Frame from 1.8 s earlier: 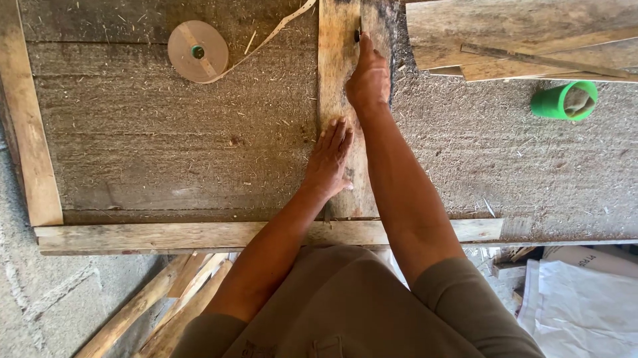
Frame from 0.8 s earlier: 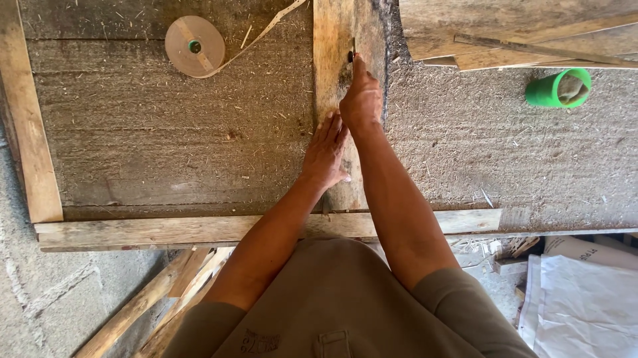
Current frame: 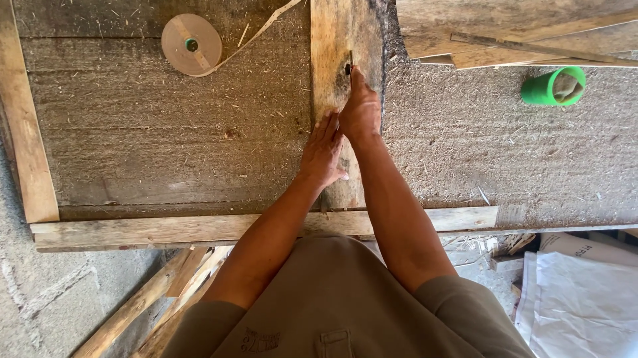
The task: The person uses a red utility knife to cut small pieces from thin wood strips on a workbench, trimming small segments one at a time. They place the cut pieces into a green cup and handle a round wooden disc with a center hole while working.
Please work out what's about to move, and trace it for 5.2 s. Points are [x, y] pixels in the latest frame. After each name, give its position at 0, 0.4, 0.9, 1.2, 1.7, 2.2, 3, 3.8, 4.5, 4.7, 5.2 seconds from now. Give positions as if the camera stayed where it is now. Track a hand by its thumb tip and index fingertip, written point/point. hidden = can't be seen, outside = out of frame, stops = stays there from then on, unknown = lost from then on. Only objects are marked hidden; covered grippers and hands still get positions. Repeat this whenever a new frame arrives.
red utility knife: [351, 73] [351, 81] [350, 94] [351, 102] [352, 124] [356, 132] [353, 137] [355, 145] [352, 160] [353, 162] [351, 171]
left hand: [347, 179]/[343, 115] [347, 179]/[344, 115] [348, 178]/[343, 116] [347, 178]/[343, 115] [344, 180]/[341, 116] [349, 174]/[340, 115] [345, 196]/[338, 154] [344, 189]/[339, 150] stops
right hand: [360, 108]/[361, 70] [353, 110]/[358, 77] [350, 124]/[355, 93] [357, 127]/[353, 102] [359, 146]/[357, 119] [358, 165]/[360, 127] [362, 168]/[358, 134] [361, 167]/[359, 143] [356, 180]/[358, 157] [358, 182]/[360, 160] [356, 188]/[355, 168]

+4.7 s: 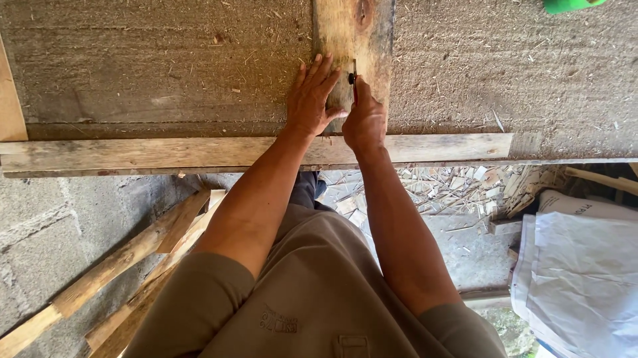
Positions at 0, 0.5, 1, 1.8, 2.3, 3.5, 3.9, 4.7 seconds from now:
red utility knife: [355, 84] [352, 94] [353, 100] [351, 117] [349, 128] [348, 147] [347, 148] [361, 137]
right hand: [360, 108]/[363, 80] [358, 114]/[357, 91] [356, 119]/[359, 95] [353, 138]/[356, 111] [353, 146]/[355, 124] [353, 164]/[354, 142] [350, 162]/[353, 143] [361, 150]/[366, 132]

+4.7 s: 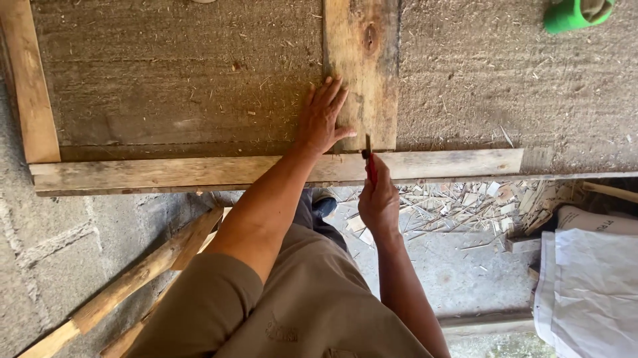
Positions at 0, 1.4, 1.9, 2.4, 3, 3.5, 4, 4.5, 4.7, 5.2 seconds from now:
red utility knife: [370, 163] outside outside outside [366, 38] [366, 56] [365, 78] [361, 97] [359, 114] [360, 164]
left hand: [356, 136]/[344, 85] [358, 124]/[343, 85] [359, 127]/[346, 83] [359, 128]/[345, 85] [359, 129]/[345, 84] [358, 132]/[345, 88] [353, 132]/[342, 90] [346, 124]/[340, 92] stops
right hand: [371, 175]/[375, 158] outside outside [377, 9]/outside [375, 59]/[371, 36] [373, 77]/[372, 51] [370, 97]/[367, 77] [367, 112]/[365, 93] [363, 129]/[362, 109] [362, 176]/[362, 157]

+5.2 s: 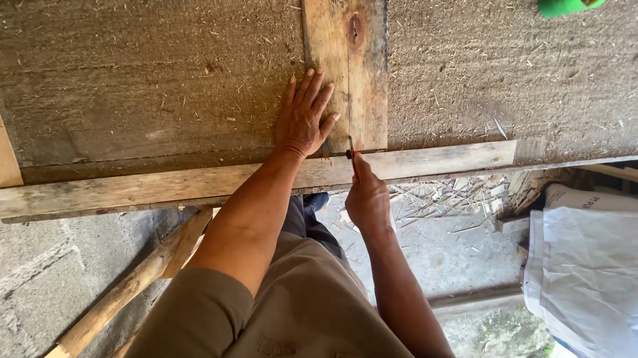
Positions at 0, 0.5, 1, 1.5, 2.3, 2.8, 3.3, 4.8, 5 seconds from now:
red utility knife: [354, 161] [368, 70] outside [356, 11] [355, 59] [374, 91] [400, 100] [442, 108] [477, 102]
yellowish thin wood strip: [326, 27] [326, 27] [326, 27] [326, 27] [326, 27] [326, 27] [334, 22] [367, 23] outside
thin wood strip with knot: [367, 24] [367, 24] [367, 24] [367, 24] [367, 24] [367, 24] [376, 17] outside outside
left hand: [337, 114]/[330, 81] [340, 115]/[332, 79] [339, 115]/[333, 79] [339, 116]/[331, 80] [338, 115]/[329, 80] [337, 116]/[328, 79] [333, 107]/[316, 71] [360, 58]/[357, 60] [341, 40]/[338, 44]
right hand: [357, 174]/[357, 153] [372, 76]/[369, 56] [363, 14]/outside [361, 18]/[358, 2] [359, 70]/[355, 47] [367, 106]/[381, 80] [367, 124]/[405, 107] [411, 118]/[414, 122] [446, 106]/[446, 107]

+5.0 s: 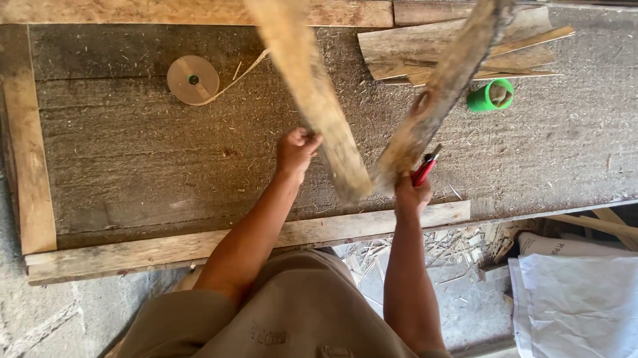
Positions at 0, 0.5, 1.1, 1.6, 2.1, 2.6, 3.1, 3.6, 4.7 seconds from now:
red utility knife: [425, 168] [459, 147] [371, 175] [368, 176] [361, 184] [356, 181] [355, 179] [354, 180] [360, 190]
yellowish thin wood strip: [313, 94] [232, 141] [249, 157] [262, 169] [261, 163] stops
thin wood strip with knot: [444, 87] [428, 109] stops
left hand: [320, 135]/[318, 137] [267, 151]/[260, 156] [284, 168]/[277, 169] [292, 178]/[287, 183] [338, 184]/[343, 171] [339, 187]/[347, 166] [335, 184]/[348, 163] stops
right hand: [403, 172]/[404, 173] [440, 156]/[443, 156] [369, 184]/[374, 170] [367, 189]/[376, 169] [364, 194]/[364, 175] [360, 193]/[360, 175] [360, 196]/[359, 174] [361, 200]/[359, 175] [366, 200]/[361, 185]

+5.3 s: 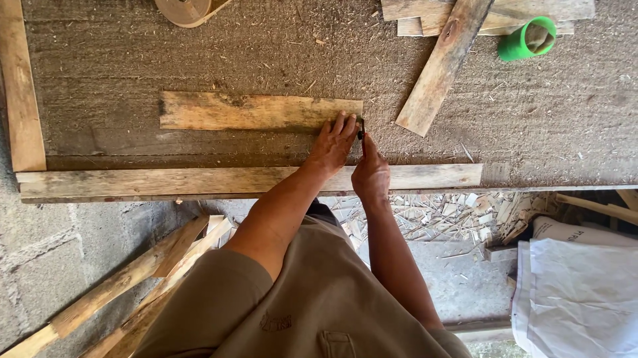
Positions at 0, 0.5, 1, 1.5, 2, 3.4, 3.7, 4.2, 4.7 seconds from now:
red utility knife: [364, 140] [364, 149] [366, 139] [363, 141] [391, 134] [496, 199] [448, 149] [395, 119] [389, 116]
yellowish thin wood strip: [261, 112] [261, 112] [261, 112] [261, 112] [261, 112] [266, 113] [263, 121] [239, 125] [210, 137]
left hand: [340, 146]/[358, 122] [342, 147]/[356, 123] [344, 146]/[355, 122] [342, 147]/[356, 121] [334, 137]/[345, 125] [265, 132]/[259, 89] [255, 112]/[255, 106] [233, 112]/[230, 112] [208, 117]/[199, 121]
right hand: [367, 155]/[368, 136] [371, 163]/[365, 143] [370, 149]/[369, 132] [370, 160]/[366, 137] [387, 159]/[378, 134] [475, 203]/[482, 192] [435, 167]/[434, 153] [393, 155]/[384, 120] [391, 149]/[380, 123]

